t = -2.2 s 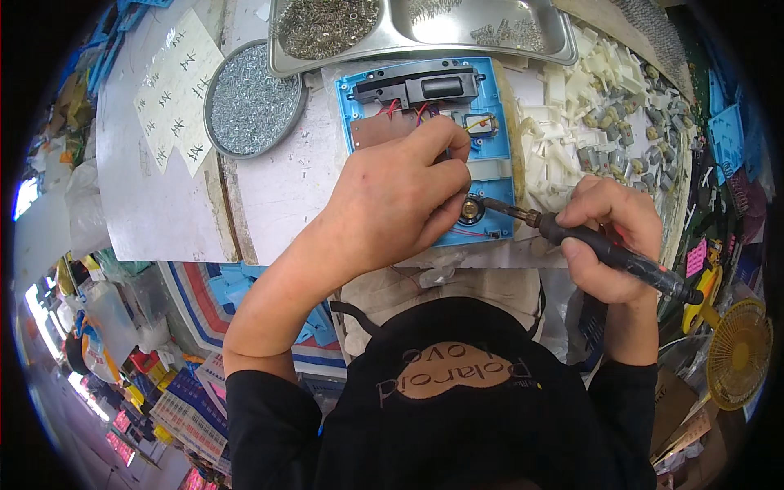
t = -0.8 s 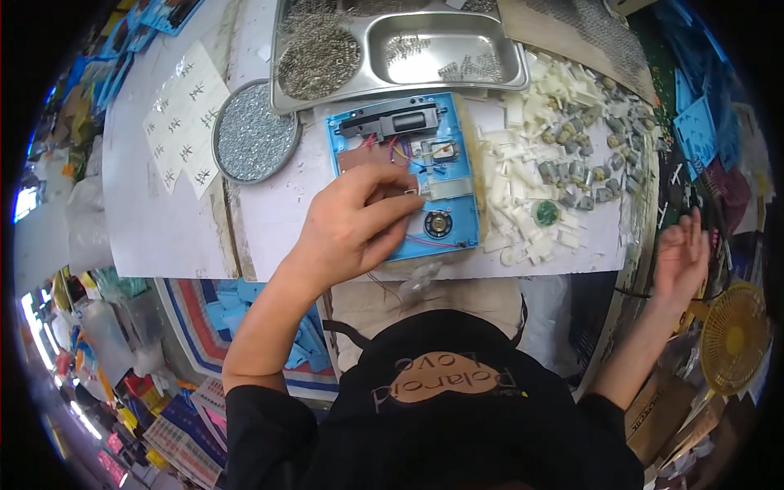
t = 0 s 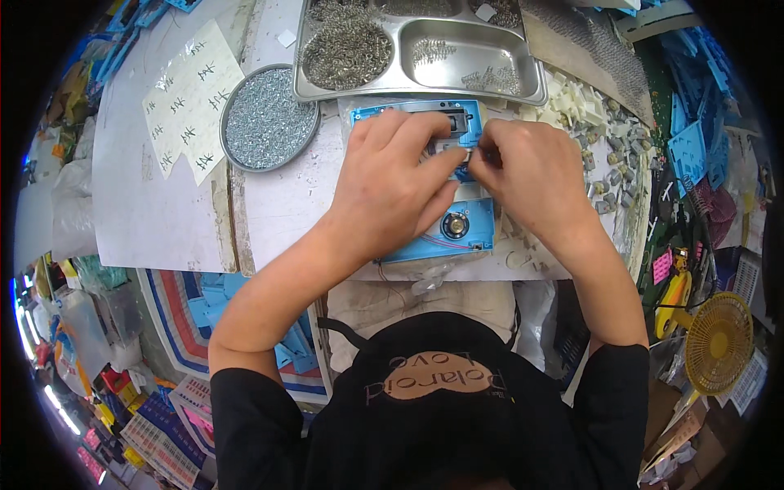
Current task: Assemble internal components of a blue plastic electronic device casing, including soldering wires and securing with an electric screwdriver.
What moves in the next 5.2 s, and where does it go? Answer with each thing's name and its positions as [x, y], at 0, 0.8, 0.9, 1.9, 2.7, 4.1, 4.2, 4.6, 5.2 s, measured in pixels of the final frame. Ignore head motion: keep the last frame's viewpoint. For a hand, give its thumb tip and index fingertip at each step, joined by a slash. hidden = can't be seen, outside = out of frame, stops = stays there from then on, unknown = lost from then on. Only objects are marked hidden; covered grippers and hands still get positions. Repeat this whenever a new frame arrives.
blue plastic back cover: hidden hidden hidden [701, 150] [736, 205] [424, 177] [423, 176] [420, 180] [427, 177]
left hand: [443, 185]/[455, 159] [454, 178]/[460, 151] [456, 177]/[461, 150] [436, 149]/[449, 136] [449, 118]/[445, 66] [394, 234]/[351, 169] [389, 232]/[351, 170] [389, 242]/[354, 184] [390, 269]/[366, 181]
right hand: [473, 155]/[496, 154] [485, 151]/[494, 164] [485, 149]/[493, 164] [637, 94]/[644, 95] [755, 236]/[763, 201] [481, 219]/[470, 167] [483, 222]/[469, 168] [483, 239]/[458, 174] [491, 237]/[459, 172]

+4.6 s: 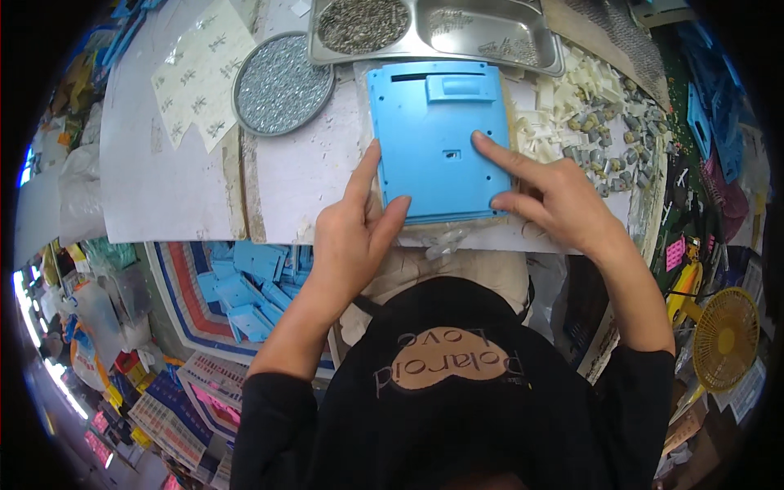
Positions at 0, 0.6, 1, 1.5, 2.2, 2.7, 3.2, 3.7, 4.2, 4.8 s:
left hand: [405, 205]/[370, 146] [404, 234]/[383, 143] [359, 189]/[361, 142] [290, 93]/[280, 100] [317, 101]/[306, 108] [390, 97]/[373, 91] [366, 97]/[340, 99] [276, 86]/[262, 98] [268, 90]/[258, 98] [426, 168]/[423, 161]
right hand: [501, 206]/[476, 138] [509, 205]/[477, 136] [515, 205]/[482, 139] [336, 69]/[340, 62] [496, 60]/[499, 55] [433, 23]/[430, 12] [298, 58]/[305, 54] [400, 42]/[402, 30] [529, 116]/[532, 104] [496, 116]/[508, 117]

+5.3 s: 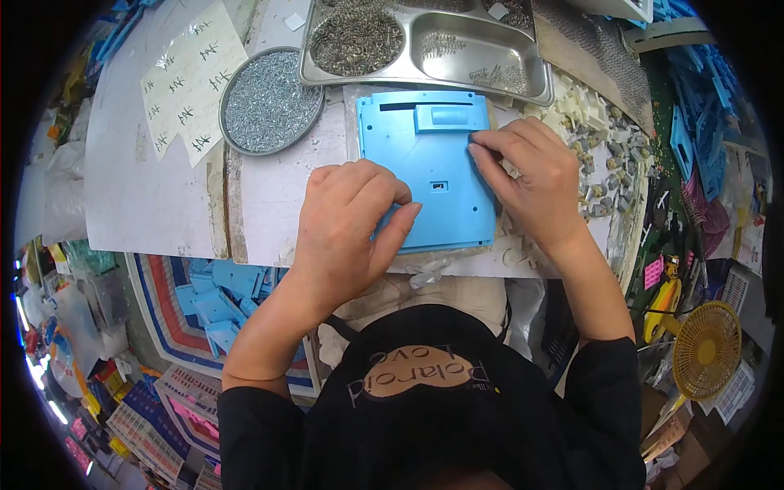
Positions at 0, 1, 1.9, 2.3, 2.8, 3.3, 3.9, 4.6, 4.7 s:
grey electric screwdriver: hidden hidden outside [632, 73] [662, 267] [633, 178] [647, 297] [650, 284] [650, 279]
left hand: [403, 208]/[398, 204] [442, 219]/[444, 211] [268, 106]/[265, 100] [324, 130]/[313, 133] [443, 232]/[449, 224] [273, 107]/[264, 101] [253, 95]/[246, 95] [426, 221]/[419, 215] [426, 219]/[420, 213]
right hand: [480, 150]/[483, 144] [511, 182]/[513, 171] unknown

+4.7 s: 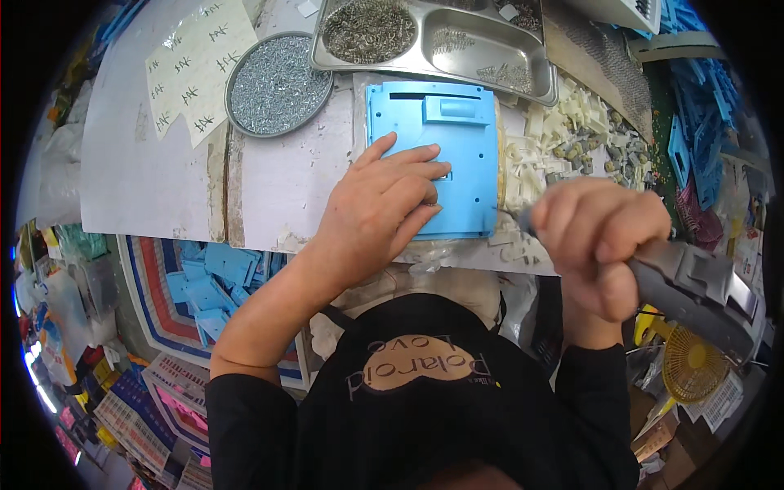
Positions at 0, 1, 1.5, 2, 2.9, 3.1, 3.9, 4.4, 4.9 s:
grey electric screwdriver: [649, 272] [634, 60] [640, 74] [640, 243] outside outside [467, 21] [447, 137] [440, 166]
left hand: [429, 208]/[424, 201] [434, 211]/[428, 204] [432, 210]/[429, 204] [423, 219]/[429, 214] [412, 208]/[394, 219] [412, 209]/[398, 217] [414, 206]/[403, 212] [385, 192]/[385, 183] [282, 101]/[276, 98]
right hand: [535, 271]/[564, 257] [587, 50]/[587, 59] [605, 71]/[569, 30] [645, 362]/[632, 252] outside [420, 1]/outside [346, 52]/[370, 48] [468, 246]/[399, 123] [333, 211]/[358, 164]

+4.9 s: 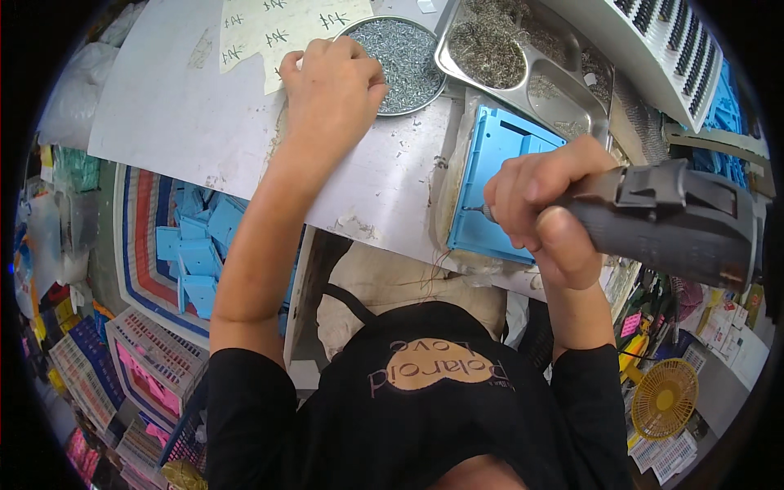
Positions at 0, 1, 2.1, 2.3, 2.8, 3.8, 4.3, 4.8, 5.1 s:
blue casing with circuit board and speaker: [496, 184] [496, 184] [496, 184] [496, 184] [496, 184] [496, 184] [152, 150] [239, 225] hidden
blue plastic back cover: [497, 180] [497, 180] [497, 180] [497, 180] [497, 180] [497, 180] [156, 144] [237, 223] hidden
grey electric screwdriver: [619, 218] [647, 329] [698, 265] [689, 239] [702, 249] [686, 289] [735, 308] [720, 233] [731, 218]
left hand: [376, 83]/[369, 77] [459, 235]/[462, 228] [490, 236]/[516, 217] [494, 239]/[516, 219] [490, 235]/[515, 216] [500, 218]/[523, 197] [128, 181]/[107, 176] [146, 219]/[127, 250] outside
right hand: [534, 219]/[534, 185] [636, 336]/[616, 260] [662, 247]/[651, 208] [641, 215]/[631, 181] [670, 234]/[663, 195] [636, 257]/[631, 239] [718, 270]/[717, 249] [696, 209]/[690, 188] [696, 231]/[697, 172]

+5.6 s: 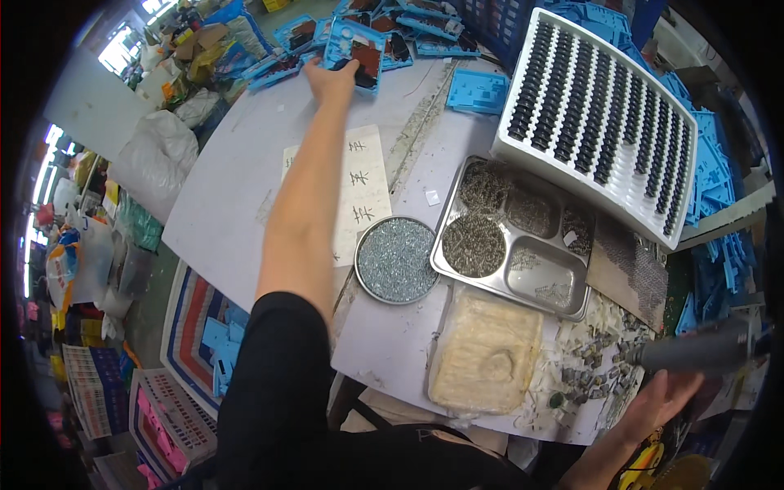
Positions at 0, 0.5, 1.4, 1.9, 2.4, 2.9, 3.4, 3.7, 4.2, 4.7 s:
blue casing with circuit board and loose wires: [355, 55] [515, 356] [489, 356] [491, 346] stops
left hand: [357, 63]/[313, 61] [484, 343]/[524, 252] [493, 320]/[495, 294] [474, 385]/[482, 376] [475, 388]/[481, 381] [476, 388]/[480, 383] stops
right hand: [673, 372]/[706, 347] [567, 304]/[525, 304] [523, 371]/[534, 343] [511, 344]/[520, 342] [514, 341]/[521, 339] [516, 340]/[519, 339] [516, 341]/[518, 338] [518, 340]/[520, 337] [512, 346]/[515, 343] [522, 360]/[521, 352]

